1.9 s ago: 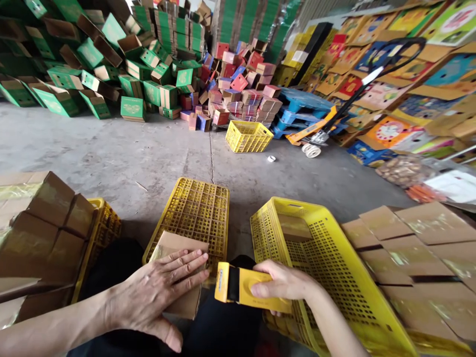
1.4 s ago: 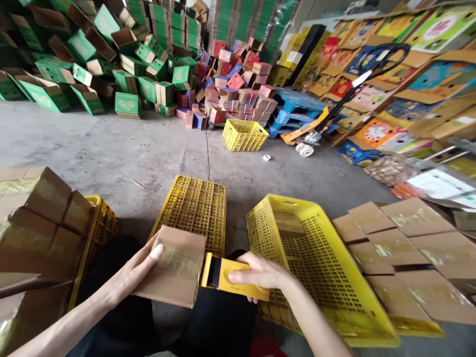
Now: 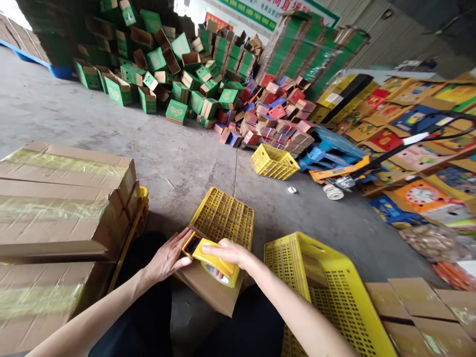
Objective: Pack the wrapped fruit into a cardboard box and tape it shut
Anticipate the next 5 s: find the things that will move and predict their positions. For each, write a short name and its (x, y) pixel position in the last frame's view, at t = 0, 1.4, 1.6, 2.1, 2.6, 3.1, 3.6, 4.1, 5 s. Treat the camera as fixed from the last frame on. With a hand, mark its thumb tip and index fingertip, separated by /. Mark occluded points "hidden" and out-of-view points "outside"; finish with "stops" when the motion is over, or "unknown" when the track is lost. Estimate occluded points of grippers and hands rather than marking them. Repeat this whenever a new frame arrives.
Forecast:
small brown cardboard box: (206, 276) (212, 284) (216, 287) (217, 288) (215, 284) (214, 283) (214, 284) (216, 285) (215, 277)
yellow tape dispenser: (212, 259) (227, 278) (230, 283) (233, 288) (233, 287) (241, 295) (241, 299) (252, 314) (253, 315)
left hand: (190, 259)/(193, 231) (201, 277)/(201, 238) (202, 280)/(203, 241) (202, 282)/(204, 242) (207, 300)/(216, 253) (210, 303)/(216, 253) (217, 307)/(223, 258) (222, 327)/(230, 267) (218, 314)/(228, 261)
right hand: (205, 248)/(211, 263) (221, 264)/(228, 281) (224, 270)/(230, 286) (229, 276)/(232, 290) (228, 272)/(234, 289) (235, 280)/(239, 295) (237, 286)/(243, 301) (246, 299)/(252, 313) (249, 300)/(252, 315)

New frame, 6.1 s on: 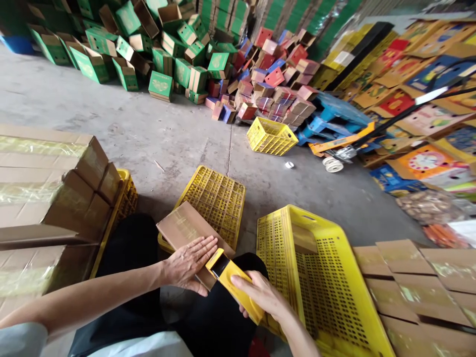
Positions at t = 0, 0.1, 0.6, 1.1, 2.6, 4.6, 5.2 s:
small brown cardboard box: (193, 245) (193, 245) (194, 242) (196, 242) (203, 249) stops
yellow tape dispenser: (235, 285) (235, 284) (242, 293) (243, 294) (259, 318) hidden (223, 210)
left hand: (207, 294)/(219, 247) (207, 293)/(219, 246) (204, 290)/(219, 244) (213, 300)/(226, 252) (218, 320)/(240, 275) (194, 216)/(186, 199) (190, 216)/(185, 199)
right hand: (231, 273)/(236, 284) (231, 273)/(236, 284) (239, 283)/(244, 292) (242, 285)/(243, 295) (262, 315)/(263, 323) unknown

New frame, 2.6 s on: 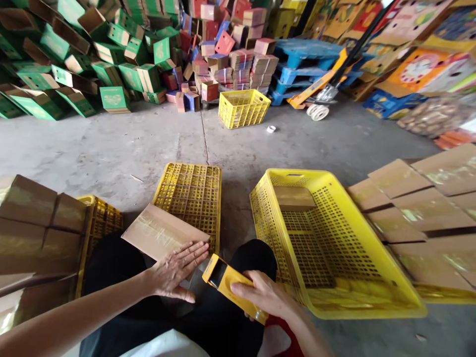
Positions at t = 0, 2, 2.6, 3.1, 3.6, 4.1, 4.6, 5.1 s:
small brown cardboard box: (165, 241) (171, 238) (174, 238) (177, 234) (169, 235) (168, 236) (172, 234) (167, 237)
yellow tape dispenser: (234, 288) hidden (191, 197) stops
left hand: (194, 303)/(208, 253) (157, 212)/(147, 199) (154, 214)/(146, 200) (146, 228)/(138, 213) (145, 234)/(135, 216) (171, 245)/(163, 221) (158, 238)/(148, 218) (173, 248)/(169, 226)

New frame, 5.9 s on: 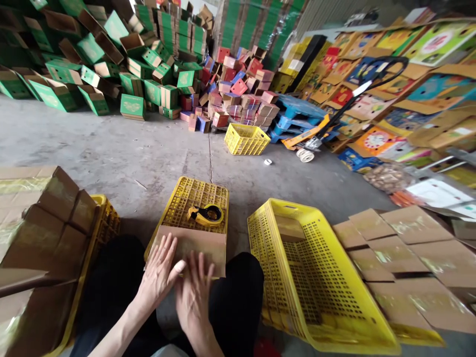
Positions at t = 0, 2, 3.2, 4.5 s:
left hand: (182, 263)/(178, 239) (168, 253)/(166, 233) (181, 261)/(178, 238) (170, 249)/(165, 230)

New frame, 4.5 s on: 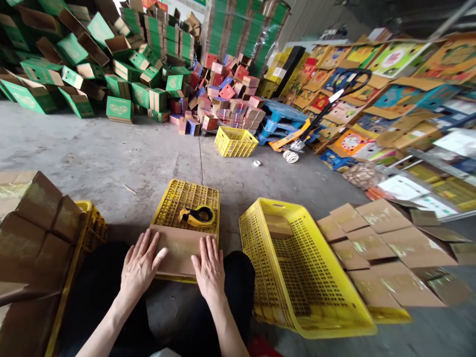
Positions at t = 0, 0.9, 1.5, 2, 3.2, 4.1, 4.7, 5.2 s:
small brown cardboard box: (181, 251) (181, 249) (182, 250) (181, 252) (193, 248) stops
left hand: (162, 251)/(157, 232) (156, 248)/(151, 230) (159, 265)/(157, 243) (150, 253)/(144, 239) (173, 286)/(179, 246) (188, 280)/(192, 230) (178, 267)/(176, 225) (185, 269)/(188, 235)
right hand: (193, 255)/(201, 237) (200, 257)/(206, 239) (186, 276)/(194, 254) (212, 270)/(227, 254) (180, 274)/(183, 247) (193, 256)/(196, 231) (199, 253)/(205, 231) (203, 252)/(206, 231)

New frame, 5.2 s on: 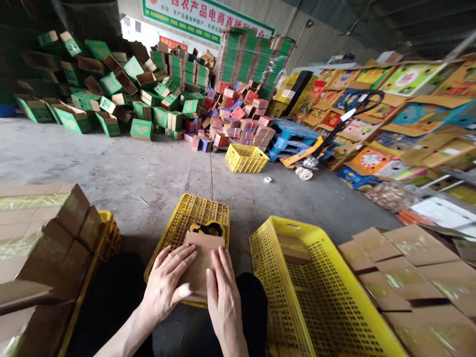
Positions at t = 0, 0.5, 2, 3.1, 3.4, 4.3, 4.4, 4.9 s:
left hand: (194, 289)/(198, 252) (207, 292)/(208, 242) (203, 310)/(210, 265) (205, 305)/(206, 249) (197, 322)/(203, 261) (184, 308)/(198, 266) (183, 309)/(198, 267) (183, 304)/(194, 273)
right hand: (212, 272)/(215, 249) (203, 271)/(205, 245) (216, 297)/(217, 265) (205, 290)/(212, 256) (210, 284)/(211, 260) (187, 308)/(200, 271) (181, 310)/(195, 270) (201, 304)/(203, 264)

